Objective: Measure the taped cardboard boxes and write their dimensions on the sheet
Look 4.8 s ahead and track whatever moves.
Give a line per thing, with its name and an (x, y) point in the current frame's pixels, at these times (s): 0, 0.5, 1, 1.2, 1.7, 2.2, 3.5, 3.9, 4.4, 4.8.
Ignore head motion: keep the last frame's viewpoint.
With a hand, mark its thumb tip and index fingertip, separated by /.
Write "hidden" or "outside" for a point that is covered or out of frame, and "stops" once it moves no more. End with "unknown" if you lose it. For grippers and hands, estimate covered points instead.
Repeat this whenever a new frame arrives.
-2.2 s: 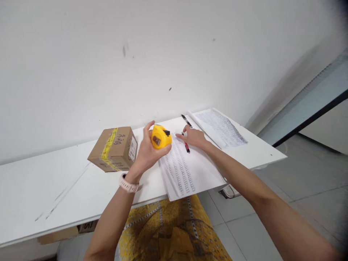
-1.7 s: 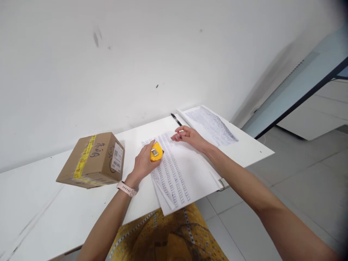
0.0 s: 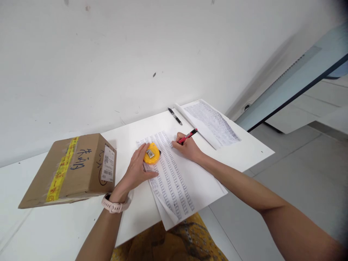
yellow tape measure: (152, 154) (152, 153) (152, 153) (152, 153) (152, 153) (152, 153) (117, 252) outside outside outside
red pen: (186, 137) (188, 136) (187, 136) (187, 136) (187, 136) (188, 135) (143, 230) stops
left hand: (155, 172)/(150, 144) (156, 172)/(150, 144) (156, 171)/(150, 143) (156, 172)/(150, 144) (156, 172)/(150, 144) (155, 172)/(150, 144) outside/(108, 228) unknown
right hand: (172, 144)/(181, 145) (172, 143)/(181, 144) (173, 142)/(181, 144) (173, 142)/(181, 144) (174, 142)/(181, 144) (175, 142)/(182, 144) (106, 232)/(119, 215) (48, 137)/(70, 139) (60, 154)/(74, 153) (63, 131)/(72, 134)

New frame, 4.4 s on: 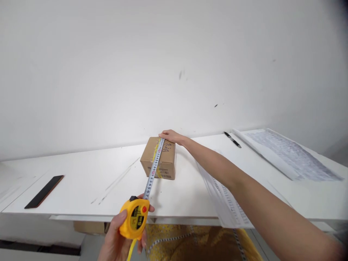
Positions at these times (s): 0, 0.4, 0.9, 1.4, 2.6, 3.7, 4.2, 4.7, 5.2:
yellow tape measure: (134, 218) (133, 229) (114, 182) hidden (132, 155) (167, 240) (163, 230) (149, 232) (159, 173)
small cardboard box with yellow tape: (159, 157) (159, 157) (159, 157) (159, 157) (159, 157) (159, 157) (159, 157) (160, 156) (161, 148)
left hand: (129, 207)/(144, 198) (127, 226)/(140, 203) (114, 179)/(125, 173) unknown
right hand: (158, 137)/(162, 139) (169, 124)/(167, 128) (172, 148)/(178, 159) (166, 150)/(163, 149) (164, 156)/(169, 161) (214, 153)/(210, 160) (227, 167)/(225, 170) (167, 175)/(160, 152) (164, 132)/(162, 138)

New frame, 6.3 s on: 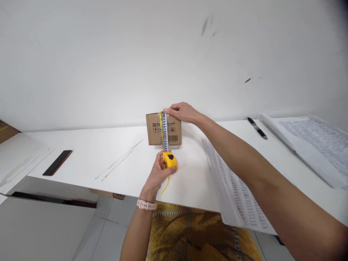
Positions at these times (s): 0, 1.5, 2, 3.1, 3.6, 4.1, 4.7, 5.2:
yellow tape measure: (170, 161) (205, 204) (263, 159) (224, 145) stops
red pen: (231, 154) (231, 154) hidden (264, 138) (281, 143) (286, 146) (283, 145) (279, 146)
left hand: (177, 168)/(169, 152) (214, 220)/(206, 185) (272, 180)/(263, 137) (227, 152)/(225, 135) (246, 172)/(260, 154) (255, 193)/(259, 169) stops
right hand: (164, 110)/(169, 118) (291, 159)/(252, 170) outside/(339, 165) (267, 143)/(258, 138) (262, 136)/(255, 138) (252, 145)/(263, 150) stops

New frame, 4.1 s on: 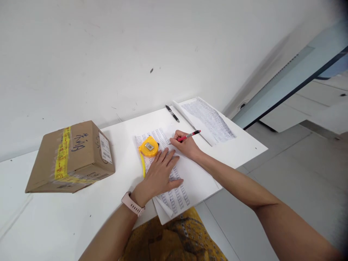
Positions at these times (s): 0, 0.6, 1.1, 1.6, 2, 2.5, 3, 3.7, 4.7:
right hand: (170, 140)/(177, 142) (170, 141)/(179, 143) (170, 142)/(178, 143) (171, 141)/(178, 143) (171, 141)/(178, 143) (172, 141)/(179, 143) (172, 141)/(178, 142) (172, 140)/(178, 142) (176, 136)/(175, 136)

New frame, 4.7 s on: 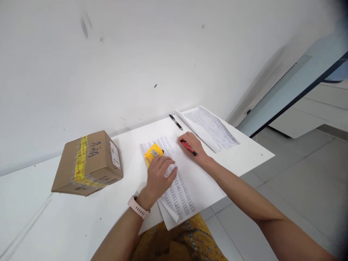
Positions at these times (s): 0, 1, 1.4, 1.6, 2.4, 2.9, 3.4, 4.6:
yellow tape measure: (154, 154) (122, 246) outside outside outside outside outside hidden
red pen: (188, 147) (162, 173) stops
left hand: (175, 168)/(176, 162) outside/(103, 237) unknown
right hand: (180, 142)/(179, 143) (112, 186)/(115, 182) (72, 139)/(76, 139) (75, 150)/(82, 149) (80, 168)/(94, 170) (79, 173)/(89, 175) (108, 200)/(124, 203) outside

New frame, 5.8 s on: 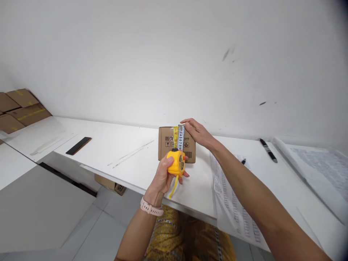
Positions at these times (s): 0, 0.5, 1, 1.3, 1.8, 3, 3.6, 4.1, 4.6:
yellow tape measure: (176, 162) (178, 163) (185, 186) (175, 186) (159, 201) (242, 171) (233, 160) stops
red pen: (243, 162) (243, 162) (243, 162) (243, 162) (243, 162) (242, 162) (271, 158) (284, 172) (289, 175)
small cardboard box with yellow tape: (177, 144) (177, 144) (176, 142) (176, 143) (175, 147) (170, 149) stops
left hand: (174, 156)/(182, 154) (175, 157)/(185, 156) (189, 191)/(183, 171) (173, 187)/(177, 172) (149, 204)/(165, 181) (248, 187)/(235, 150) (232, 169)/(239, 156) (236, 179)/(236, 154) (236, 179)/(237, 154)
right hand: (184, 124)/(181, 126) (180, 124)/(186, 131) (178, 123)/(186, 129) (178, 124)/(185, 130) (180, 128)/(184, 135) (258, 158)/(261, 164) (283, 163)/(279, 153) (266, 157)/(263, 162) (262, 165)/(271, 172)

